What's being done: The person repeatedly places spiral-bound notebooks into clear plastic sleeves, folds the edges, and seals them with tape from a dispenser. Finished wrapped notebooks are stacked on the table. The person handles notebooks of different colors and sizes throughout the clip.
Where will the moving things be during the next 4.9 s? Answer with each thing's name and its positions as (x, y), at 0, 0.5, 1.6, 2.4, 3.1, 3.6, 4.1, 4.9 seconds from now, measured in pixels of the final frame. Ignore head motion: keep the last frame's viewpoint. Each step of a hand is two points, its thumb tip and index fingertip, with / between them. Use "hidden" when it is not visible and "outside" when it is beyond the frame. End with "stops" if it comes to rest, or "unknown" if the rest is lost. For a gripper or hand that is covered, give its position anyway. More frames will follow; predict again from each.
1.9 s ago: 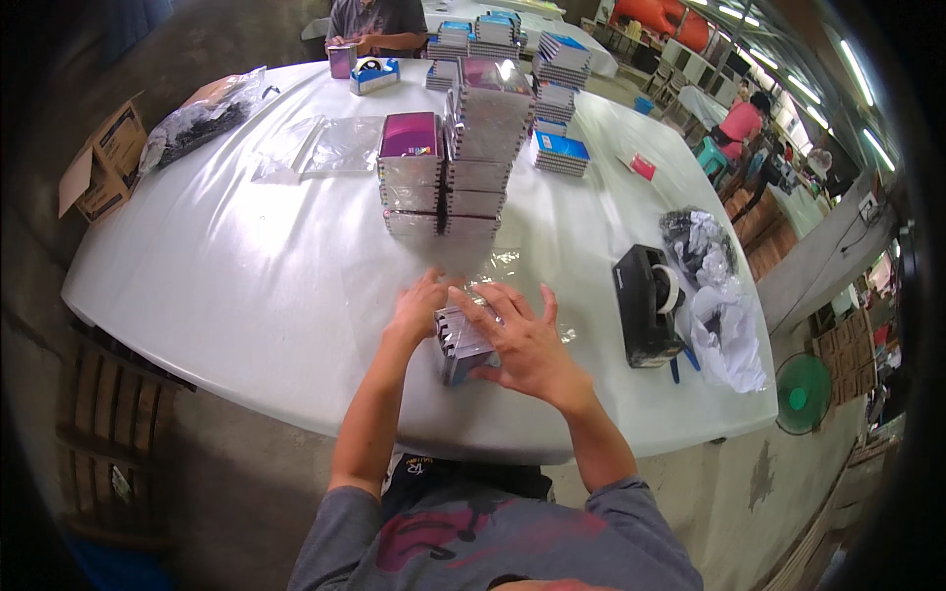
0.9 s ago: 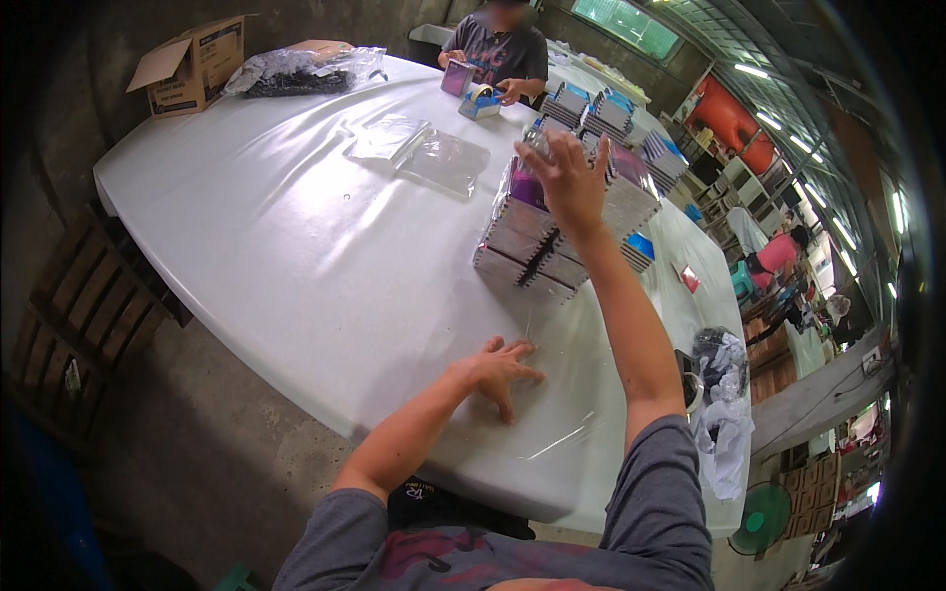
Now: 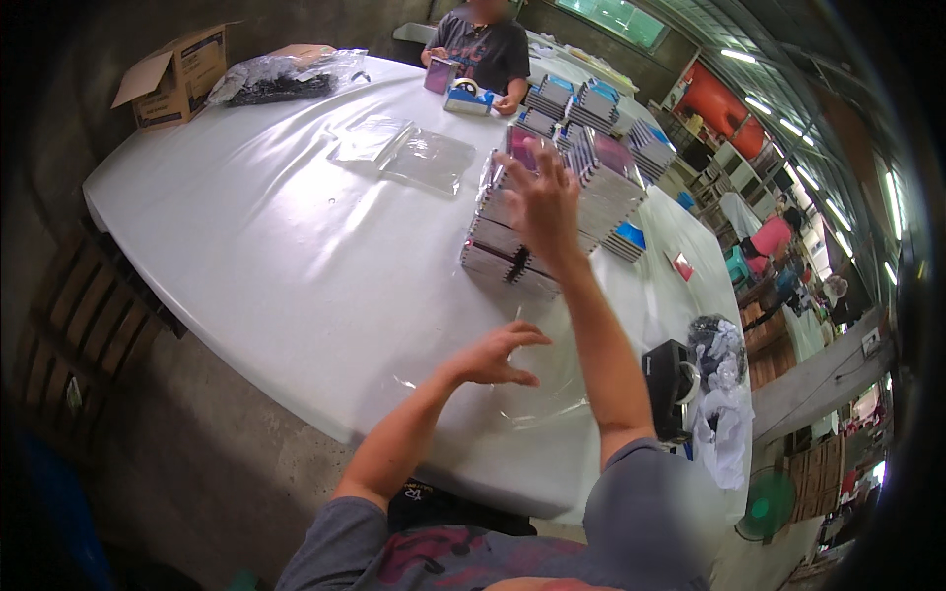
stack of blue spiral notebooks: (625, 241) (625, 241) (625, 241) (625, 241) (625, 241) (625, 241) (635, 250) (669, 246)
clear plastic wrapping sheet: (495, 372) (504, 370) (514, 369) (541, 424) (559, 415) (554, 416) (552, 416) (561, 405)
left hand: (535, 390)/(550, 341) (495, 291)/(471, 246) (483, 117)/(485, 130) (532, 444)/(543, 380) (573, 488)/(597, 446) (573, 497)/(588, 459) (573, 492)/(590, 463) (569, 488)/(593, 444)
right hand: (516, 194)/(496, 162) (509, 387)/(523, 358) (498, 394)/(511, 364) (582, 491)/(585, 466) (667, 291)/(673, 269) (640, 233)/(643, 256) (622, 243)/(629, 252) (672, 265)/(705, 251)

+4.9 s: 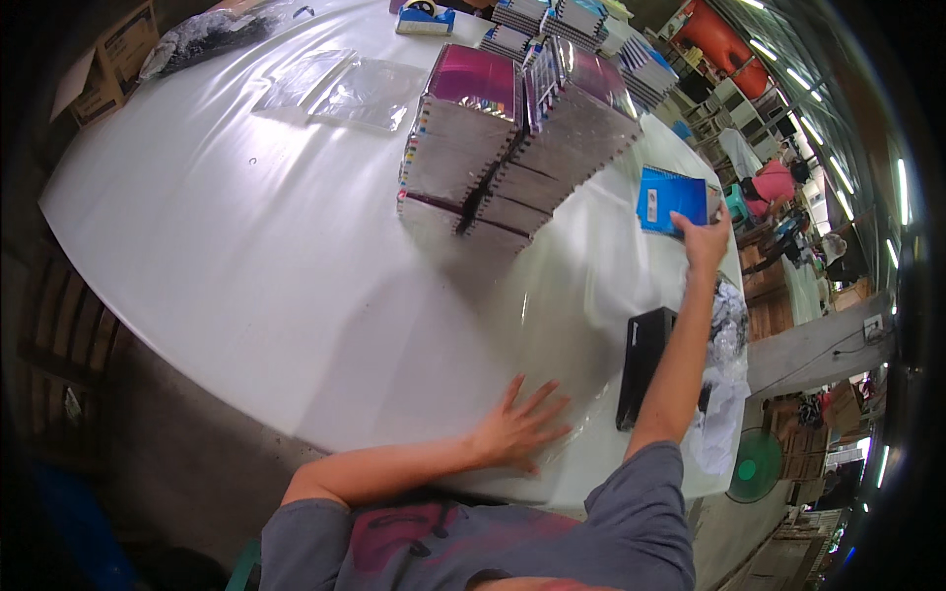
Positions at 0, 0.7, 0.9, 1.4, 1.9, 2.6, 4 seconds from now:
stack of blue spiral notebooks: (673, 202) (484, 475) (494, 469) (538, 446) (525, 416) (538, 415) (540, 410)
clear plastic wrapping sheet: (525, 392) (490, 412) (490, 412) (490, 412) (490, 412) (475, 396) (451, 377)
left hand: (537, 475)/(566, 426) (517, 529)/(551, 500) (517, 483)/(488, 406) (529, 447)/(501, 344) (510, 434)/(487, 361) (436, 392)/(396, 328) (404, 398)/(418, 314)
right hand: (673, 215)/(714, 203) (528, 411)/(518, 335) (516, 425)/(533, 327) (502, 437)/(565, 352) (485, 424)/(510, 379) (543, 385)/(540, 360) (569, 380)/(559, 357)

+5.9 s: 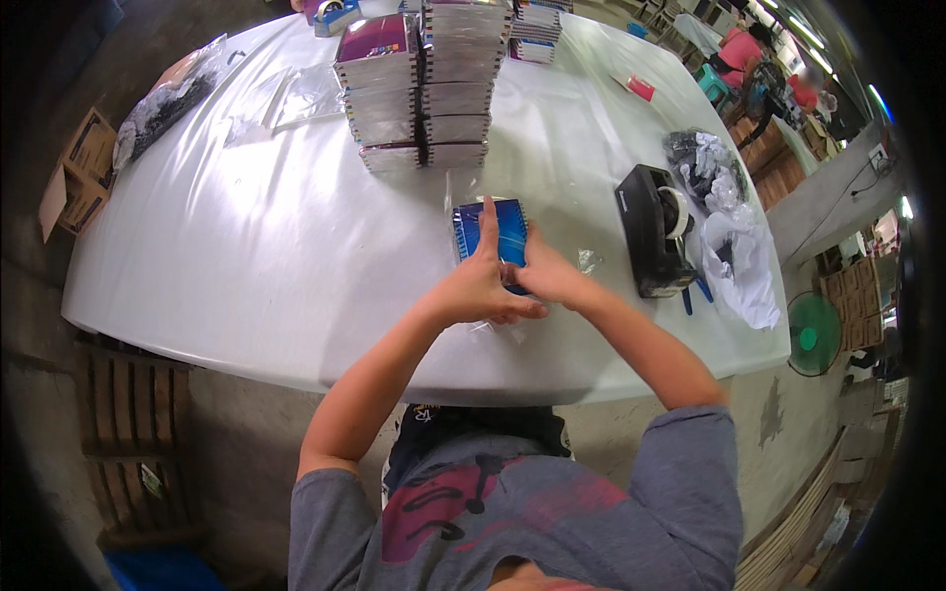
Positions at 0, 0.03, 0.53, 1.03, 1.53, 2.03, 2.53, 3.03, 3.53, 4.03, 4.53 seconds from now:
stack of blue spiral notebooks: (491, 242) (489, 243) (498, 250) (504, 251) (508, 256) (500, 249) (499, 251) (498, 250) (497, 244) (506, 248) (499, 251)
clear plastic wrapping sheet: (503, 254) (500, 254) (504, 262) (507, 254) (504, 265) (504, 263) (528, 269) (534, 266) (502, 260) (510, 242) (499, 255)
left hand: (539, 314)/(479, 216) (541, 313)/(478, 214) (539, 372)/(570, 332) (488, 196)/(466, 157) (492, 254)/(493, 219) (514, 283)/(513, 242) (519, 290)/(506, 240) (511, 286)/(523, 214) (511, 287)/(532, 231) (516, 286)/(521, 234) (515, 289)/(519, 237)
right hand: (493, 267)/(515, 225) (494, 263)/(516, 225) (506, 251)/(536, 219) (508, 250)/(530, 209) (509, 256)/(531, 215) (511, 250)/(531, 209) (588, 274)/(621, 245) (579, 271)/(618, 239) (525, 295)/(529, 232) (515, 185)/(508, 165) (539, 140)/(533, 116)

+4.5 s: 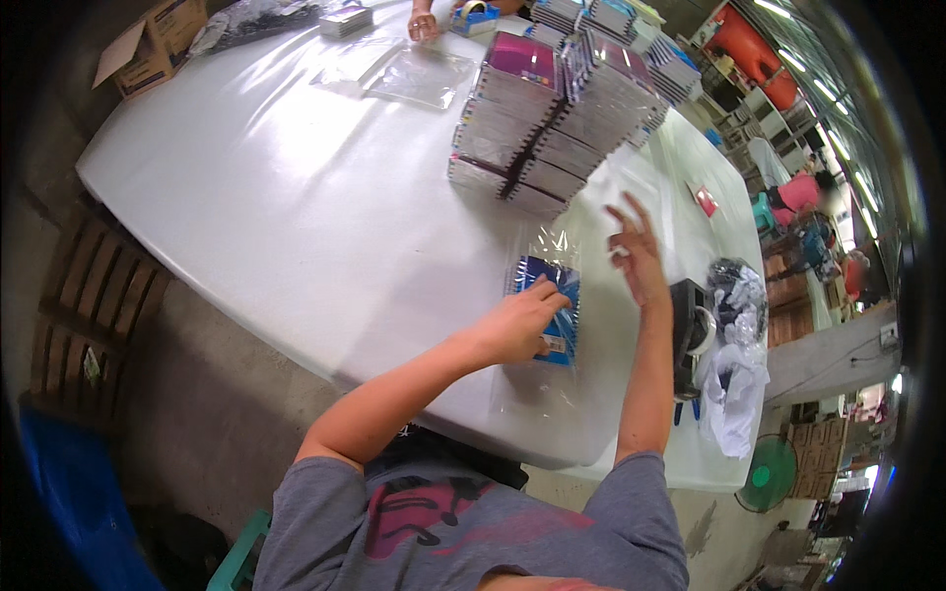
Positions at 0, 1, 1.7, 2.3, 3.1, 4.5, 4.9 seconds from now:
left hand: (543, 351)/(567, 305) (541, 347)/(555, 304) (545, 358)/(551, 289) (545, 363)/(552, 296) (528, 315)/(536, 283) (525, 325)/(533, 280) (523, 325)/(533, 281)
right hand: (620, 224)/(621, 199) (559, 331)/(543, 282) (555, 327)/(552, 312) (547, 332)/(541, 309) (535, 341)/(537, 226) (699, 393)/(692, 391) (688, 404)/(682, 402)

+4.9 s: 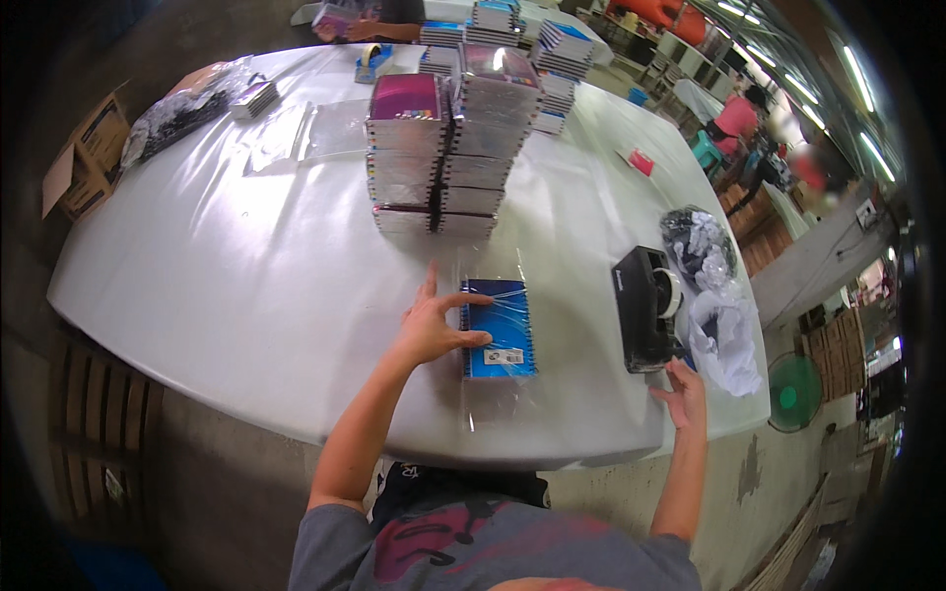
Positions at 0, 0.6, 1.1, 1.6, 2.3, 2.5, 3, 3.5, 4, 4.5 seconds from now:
stack of blue spiral notebooks: (495, 328) (497, 329) (498, 331) (495, 333) (504, 325) (501, 324) (508, 339) (507, 345) stops
clear plastic wrapping sheet: (495, 334) (497, 335) (498, 337) (496, 339) (503, 331) (501, 327) (508, 344) (506, 355) stops
left hand: (485, 345)/(482, 300) (488, 346)/(481, 299) (487, 344)/(479, 293) (484, 342)/(471, 292) (493, 337)/(443, 267) (514, 358)/(454, 281) (525, 403)/(447, 317) (477, 389)/(494, 349) (470, 394)/(514, 356) (469, 400)/(518, 362)
right hand: (678, 362)/(671, 362) (610, 347)/(618, 301) (468, 317)/(476, 240) (462, 320)/(479, 241) (510, 313)/(540, 281) (498, 338)/(529, 280) (484, 391)/(527, 301) (509, 392)/(545, 327) (525, 378)/(535, 335) (518, 388)/(510, 345)

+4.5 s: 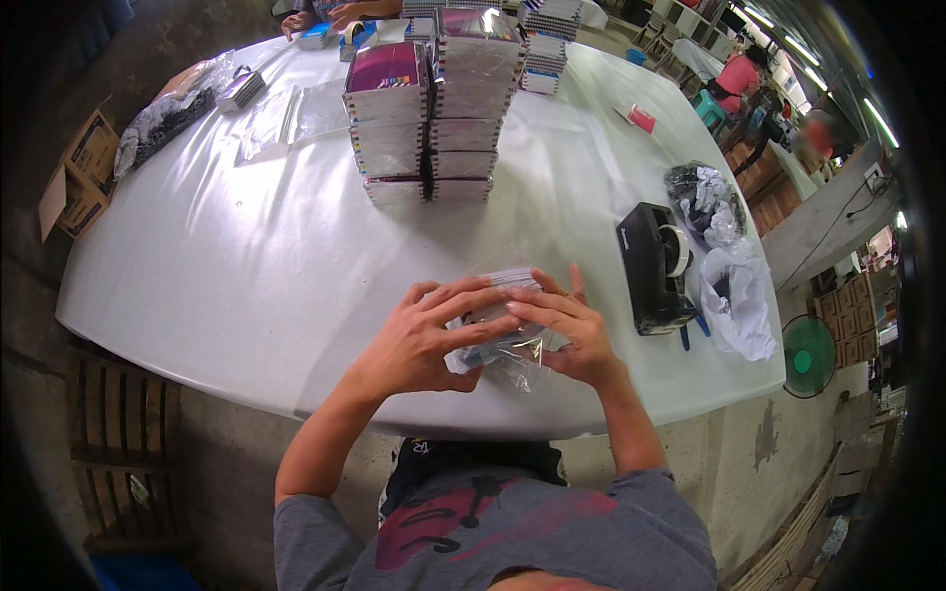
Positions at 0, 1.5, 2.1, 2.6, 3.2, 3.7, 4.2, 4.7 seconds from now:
left hand: (472, 369)/(519, 327) (497, 383)/(510, 297) (473, 368)/(510, 303) (467, 364)/(508, 305) (465, 372)/(522, 312) (459, 381)/(518, 327) (474, 362)/(523, 325) (521, 335)/(491, 303)
right hand: (523, 355)/(511, 309) (637, 321)/(653, 273) (687, 299)/(681, 302) (693, 319)/(686, 317) (679, 307)/(684, 286) (497, 295)/(471, 195) (561, 304)/(529, 217) (531, 316)/(529, 306)

